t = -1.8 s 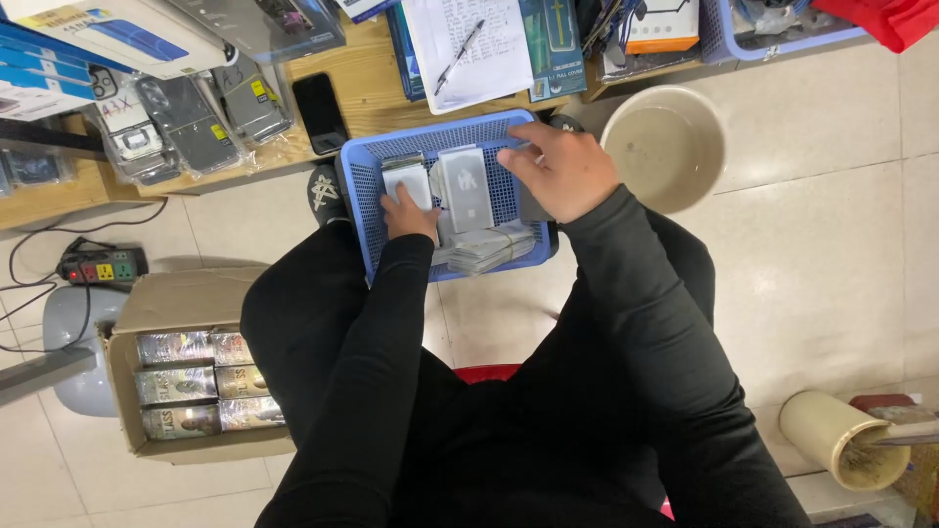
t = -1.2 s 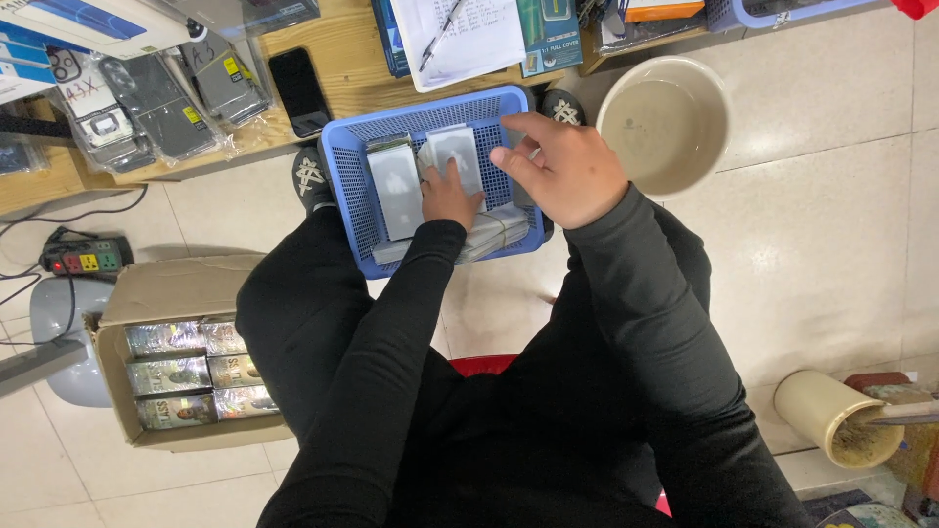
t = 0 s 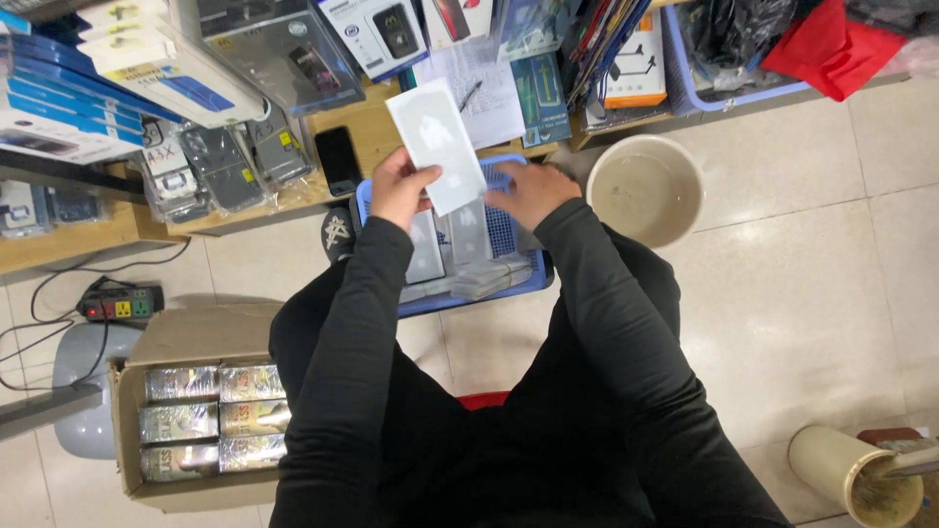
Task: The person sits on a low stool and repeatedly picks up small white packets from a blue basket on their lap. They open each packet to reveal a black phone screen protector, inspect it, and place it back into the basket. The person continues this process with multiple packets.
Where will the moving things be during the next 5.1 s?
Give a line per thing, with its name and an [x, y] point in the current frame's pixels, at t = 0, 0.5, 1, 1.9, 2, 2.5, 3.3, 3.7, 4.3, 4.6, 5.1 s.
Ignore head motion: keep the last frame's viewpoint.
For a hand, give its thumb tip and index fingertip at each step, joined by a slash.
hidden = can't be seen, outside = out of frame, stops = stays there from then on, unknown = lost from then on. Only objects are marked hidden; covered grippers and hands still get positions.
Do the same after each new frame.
white paper sleeve: [436, 147] [388, 134] [289, 158] [331, 175] [325, 179] [454, 253] [391, 227] [340, 209] [259, 180] [304, 199] [300, 190]
black glass screen protector: hidden hidden hidden [411, 166] [402, 164] [517, 174] [458, 239] [438, 223] [376, 197] [417, 215] [409, 209]
left hand: [443, 167]/[434, 154] [438, 184]/[427, 171] [328, 147]/[448, 150] [365, 162]/[453, 168] [356, 161]/[445, 165] [496, 258]/[532, 229] [427, 179]/[496, 204] [397, 175]/[452, 168] [313, 158]/[397, 146] [375, 170]/[431, 154] [370, 161]/[421, 147]
right hand: [483, 192]/[495, 167] [441, 217]/[451, 237] [418, 268]/[424, 274] [430, 247]/[426, 245] [446, 243]/[441, 234] [564, 119]/[498, 107] [484, 177]/[443, 154] [454, 221]/[425, 148] [407, 330]/[366, 282] [442, 257]/[405, 201] [442, 269]/[412, 197]

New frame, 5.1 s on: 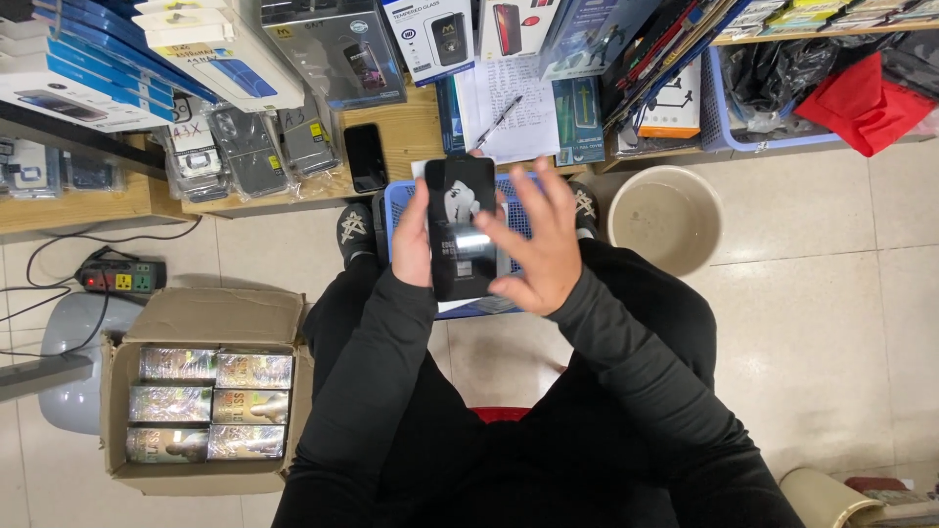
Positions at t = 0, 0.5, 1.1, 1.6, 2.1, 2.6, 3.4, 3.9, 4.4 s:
white paper sleeve: [455, 238] [465, 246] [470, 251] [474, 255] [463, 243] [404, 218] [413, 216] [429, 219] [447, 234]
black glass screen protector: [462, 229] [474, 238] [500, 258] [484, 243] [475, 233] [402, 196] [408, 194] [428, 199] [467, 223]
left hand: [429, 177]/[482, 168] [424, 183]/[484, 171] [475, 221]/[506, 208] [450, 211]/[501, 195] [434, 192]/[475, 173] [349, 169]/[402, 138] [342, 168]/[370, 126] [359, 162]/[408, 132] [447, 191]/[448, 143]
right hand: [493, 294]/[472, 220] [471, 309]/[439, 257] [507, 270]/[498, 188] [512, 243]/[506, 168] [509, 248]/[502, 171] [495, 302]/[453, 241] [495, 293]/[472, 224] [472, 327]/[446, 265] [487, 317]/[452, 256]

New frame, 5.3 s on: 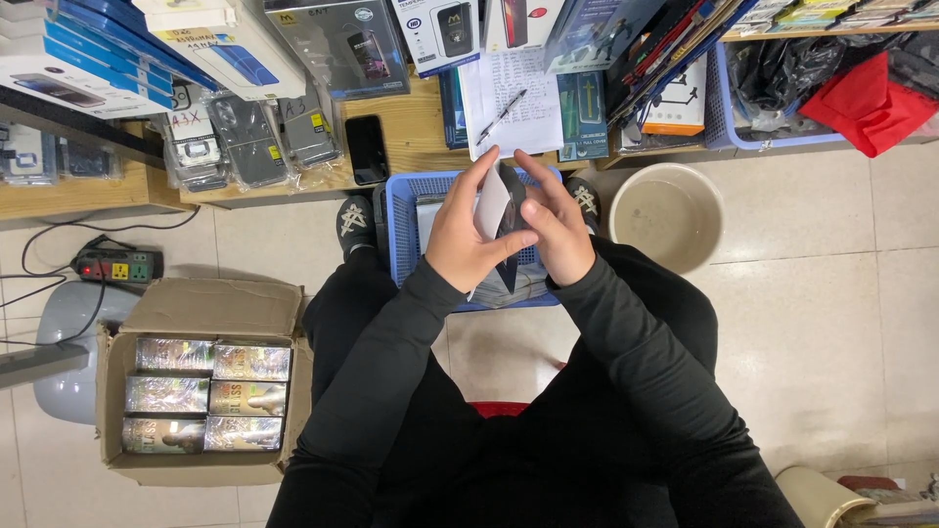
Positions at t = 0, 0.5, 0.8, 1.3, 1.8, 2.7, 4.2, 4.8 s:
white paper sleeve: [490, 214] [467, 226] [471, 229] [477, 229] [479, 232] [481, 238] [470, 243] [495, 249]
black glass screen protector: [509, 224] [548, 228] [549, 227] [548, 222] [547, 225] [499, 202] [472, 207] [513, 212]
left hand: [540, 236]/[494, 146] [481, 213]/[480, 141] [490, 220]/[486, 151] [494, 219]/[490, 157] [496, 216]/[504, 166] [481, 195]/[512, 175] [432, 190]/[502, 184] [497, 204]/[523, 191]
right hand: [526, 202]/[524, 155] [596, 183]/[530, 160] [600, 172]/[545, 180] [591, 161]/[532, 184] [597, 178]/[549, 190] [573, 171]/[566, 134] [550, 170]/[547, 187] [543, 180]/[557, 137]

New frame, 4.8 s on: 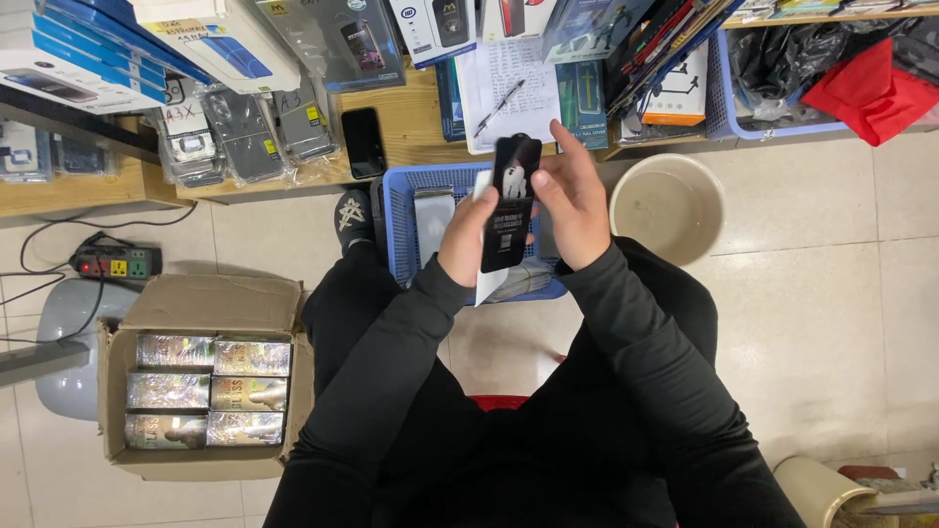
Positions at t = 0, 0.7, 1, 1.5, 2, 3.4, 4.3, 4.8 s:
white paper sleeve: [491, 242] [510, 196] [522, 193] [502, 224] [499, 230] [527, 220] [439, 185] [450, 165]
black glass screen protector: [509, 204] [613, 161] [583, 161] [522, 180] hidden hidden hidden hidden
left hand: [493, 196]/[519, 182] [506, 199]/[510, 195] [506, 195]/[518, 185] [506, 202]/[501, 198] [502, 189]/[494, 195] [513, 202]/[503, 213] [404, 124]/[426, 143] [441, 178]/[419, 123]
right hand: [539, 171]/[553, 127] [687, 130]/[650, 103] [652, 132]/[634, 109] [533, 180]/[541, 139] [509, 203]/[506, 176] [553, 168]/[543, 196] [472, 225]/[469, 246] [473, 214]/[487, 248]

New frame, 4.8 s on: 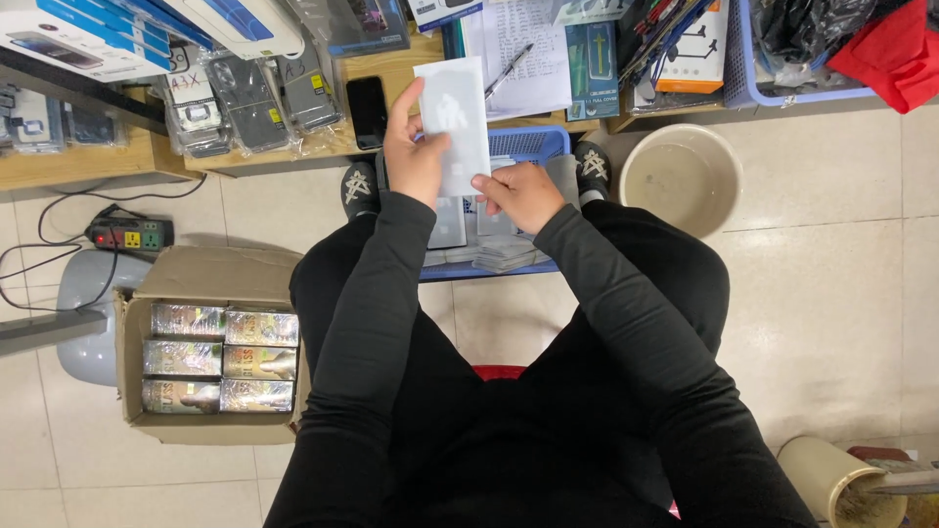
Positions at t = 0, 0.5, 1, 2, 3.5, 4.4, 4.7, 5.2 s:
white paper sleeve: [453, 126] [439, 200] [443, 188] [443, 203] stops
white paper sleeve: hidden [492, 196] [492, 196] [500, 185] [435, 188] [441, 202] [449, 213] [535, 304]
black glass screen protector: hidden hidden hidden hidden hidden [433, 166] [440, 172] [587, 171]
left hand: [445, 140]/[422, 83] [432, 204]/[434, 193] [466, 210]/[441, 203] [466, 201]/[435, 192] [376, 154]/[476, 156] [378, 164]/[488, 172] [401, 168]/[481, 174] [531, 278]/[583, 294]
right hand: [476, 177]/[491, 213] [512, 200]/[511, 202] [488, 212]/[523, 185] [502, 197]/[517, 194] [453, 224]/[464, 253] [463, 247]/[457, 245] [522, 189]/[525, 181] [670, 100]/[595, 78]

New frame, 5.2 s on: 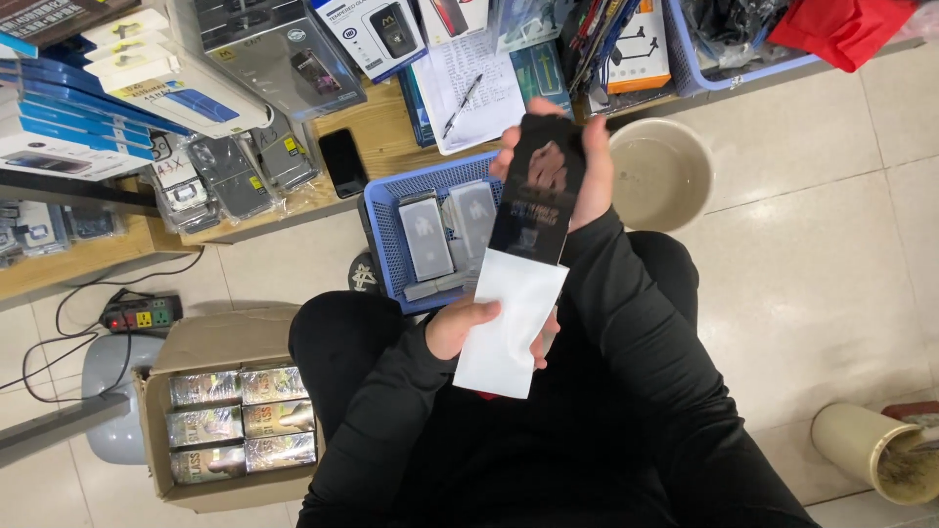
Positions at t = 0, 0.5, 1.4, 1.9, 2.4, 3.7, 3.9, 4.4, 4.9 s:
white paper sleeve: [509, 324] [504, 311] [446, 284] [401, 260] [393, 254] [438, 271] [464, 279] [435, 276] [421, 264]
black glass screen protector: [537, 191] [508, 241] [454, 273] [411, 261] [403, 256] [444, 271] [471, 283] [447, 281] [432, 264]
left hand: [499, 301]/[552, 307] [474, 272]/[544, 274] [414, 243]/[482, 231] [355, 225]/[427, 203] [341, 236]/[416, 205] [386, 236]/[437, 219] [433, 256]/[463, 232] [404, 260]/[459, 242] [383, 223]/[435, 206]
right hand: [594, 116]/[528, 106] [559, 179]/[497, 160] [493, 251]/[446, 199] [431, 341]/[388, 290] [429, 362]/[387, 314] [436, 328]/[395, 271] [453, 302]/[414, 236] [468, 270]/[435, 196] [457, 265]/[434, 190]

